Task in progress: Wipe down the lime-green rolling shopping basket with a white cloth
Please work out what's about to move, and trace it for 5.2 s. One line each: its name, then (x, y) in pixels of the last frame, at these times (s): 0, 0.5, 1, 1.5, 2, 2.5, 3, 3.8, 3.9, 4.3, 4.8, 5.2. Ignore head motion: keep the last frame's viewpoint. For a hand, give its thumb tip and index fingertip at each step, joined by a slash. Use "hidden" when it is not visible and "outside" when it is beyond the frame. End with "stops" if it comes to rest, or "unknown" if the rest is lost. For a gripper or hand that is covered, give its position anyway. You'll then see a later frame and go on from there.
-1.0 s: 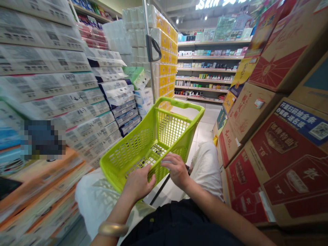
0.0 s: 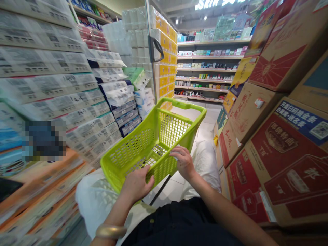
white cloth: (177, 159) (175, 159) (169, 155) (170, 151) (167, 154) (167, 156) (167, 155) (163, 159) stops
right hand: (176, 156)/(167, 158) (176, 158)/(166, 159) (174, 158)/(164, 152) (173, 153)/(163, 150) (171, 156)/(161, 153) (171, 158)/(160, 155) (171, 158)/(161, 155) (167, 161)/(157, 159) stops

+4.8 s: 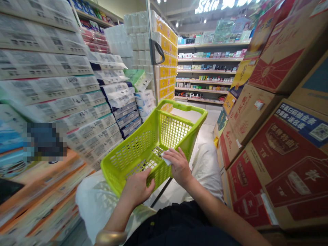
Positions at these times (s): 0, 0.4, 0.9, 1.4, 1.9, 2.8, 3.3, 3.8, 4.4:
lime-green rolling shopping basket: (154, 148) (155, 147) (154, 148) (156, 147) (160, 148) stops
white cloth: (166, 159) (165, 159) (164, 161) (163, 161) (163, 165) (171, 157) (162, 165) (169, 159) (169, 161)
left hand: (151, 179)/(152, 176) (151, 179)/(151, 176) (151, 178)/(152, 176) (151, 178)/(151, 179) (153, 177)/(151, 180) (147, 174)/(143, 182) (157, 172)/(157, 163) (158, 174)/(158, 161) (157, 176)/(158, 162)
right hand: (170, 162)/(160, 159) (169, 162)/(159, 159) (168, 163)/(157, 161) (167, 164)/(157, 161) (167, 166)/(157, 163) (175, 159)/(165, 155) (167, 166)/(157, 162) (176, 160)/(165, 155) (177, 161)/(166, 156)

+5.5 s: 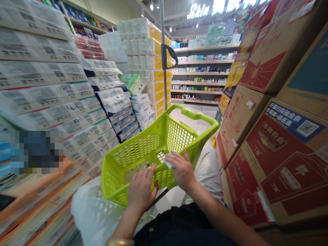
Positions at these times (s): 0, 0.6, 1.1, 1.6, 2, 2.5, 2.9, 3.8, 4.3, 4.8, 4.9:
white cloth: (169, 162) (174, 156) (175, 156) (176, 156) (172, 160) (171, 161) (172, 162) (166, 161) (170, 159) (177, 154) (185, 147)
right hand: (176, 163)/(164, 159) (180, 159)/(169, 153) (180, 158)/(169, 154) (181, 159)/(170, 154) (179, 161)/(166, 156) (177, 164)/(165, 157) (181, 161)/(167, 161) (171, 163)/(162, 162) (175, 160)/(165, 158) (182, 155)/(172, 153) (186, 152)/(177, 149)

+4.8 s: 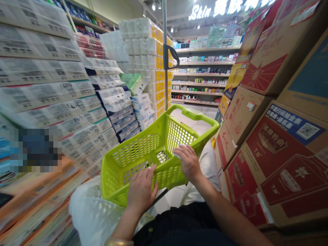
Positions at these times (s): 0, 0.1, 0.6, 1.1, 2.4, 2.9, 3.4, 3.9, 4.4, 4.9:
white cloth: (177, 154) (185, 147) (179, 152) (179, 153) (176, 156) hidden hidden hidden hidden hidden
right hand: (182, 155)/(172, 153) (187, 152)/(177, 149) (182, 156)/(172, 153) (180, 155)/(172, 153) (180, 155)/(172, 153) (175, 153)/(173, 153) (175, 154)/(173, 155) (179, 151)/(176, 151) (180, 150)/(177, 150) (184, 146)/(181, 146)

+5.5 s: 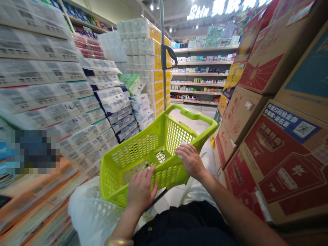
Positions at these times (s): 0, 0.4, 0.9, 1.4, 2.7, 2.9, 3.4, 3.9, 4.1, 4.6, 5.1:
white cloth: (180, 155) (196, 146) (192, 149) (189, 150) (188, 152) (195, 147) (192, 150) (190, 150) (186, 153) (204, 133) (204, 134)
left hand: (154, 180)/(155, 165) (154, 180)/(155, 166) (154, 179)/(155, 165) (154, 179)/(155, 166) (153, 180)/(155, 167) (154, 180)/(155, 166) (153, 179)/(155, 166) (153, 180)/(155, 166) (153, 180)/(155, 166) (153, 178)/(154, 166) (149, 169)/(149, 162)
right hand: (183, 156)/(173, 153) (198, 154)/(188, 148) (193, 154)/(184, 152) (191, 154)/(182, 152) (192, 155)/(182, 152) (196, 152)/(187, 148) (194, 153)/(185, 150) (193, 155)/(183, 151) (189, 158)/(179, 154) (203, 139)/(194, 137) (205, 137)/(197, 136)

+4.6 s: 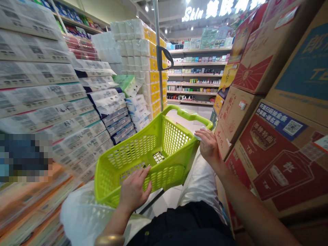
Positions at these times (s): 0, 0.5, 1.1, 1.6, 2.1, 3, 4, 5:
lime-green rolling shopping basket: (153, 154) (156, 152) (156, 152) (157, 152) (153, 149) (154, 149) (160, 139) (156, 140)
white cloth: (200, 134) (200, 134) (198, 138) (207, 132) (202, 138) (200, 134) (193, 141) (183, 151)
left hand: (149, 180)/(151, 168) (145, 172)/(145, 164) (144, 169)/(144, 164) (143, 167)/(143, 164) (142, 164)/(142, 151) (174, 162)/(175, 144) (171, 155)/(171, 141) (170, 160)/(167, 147)
right hand: (199, 140)/(190, 137) (201, 138)/(193, 137) (199, 142)/(192, 141) (209, 134)/(202, 134) (203, 140)/(196, 140) (202, 137)/(194, 136) (194, 143)/(186, 143) (187, 155)/(177, 154)

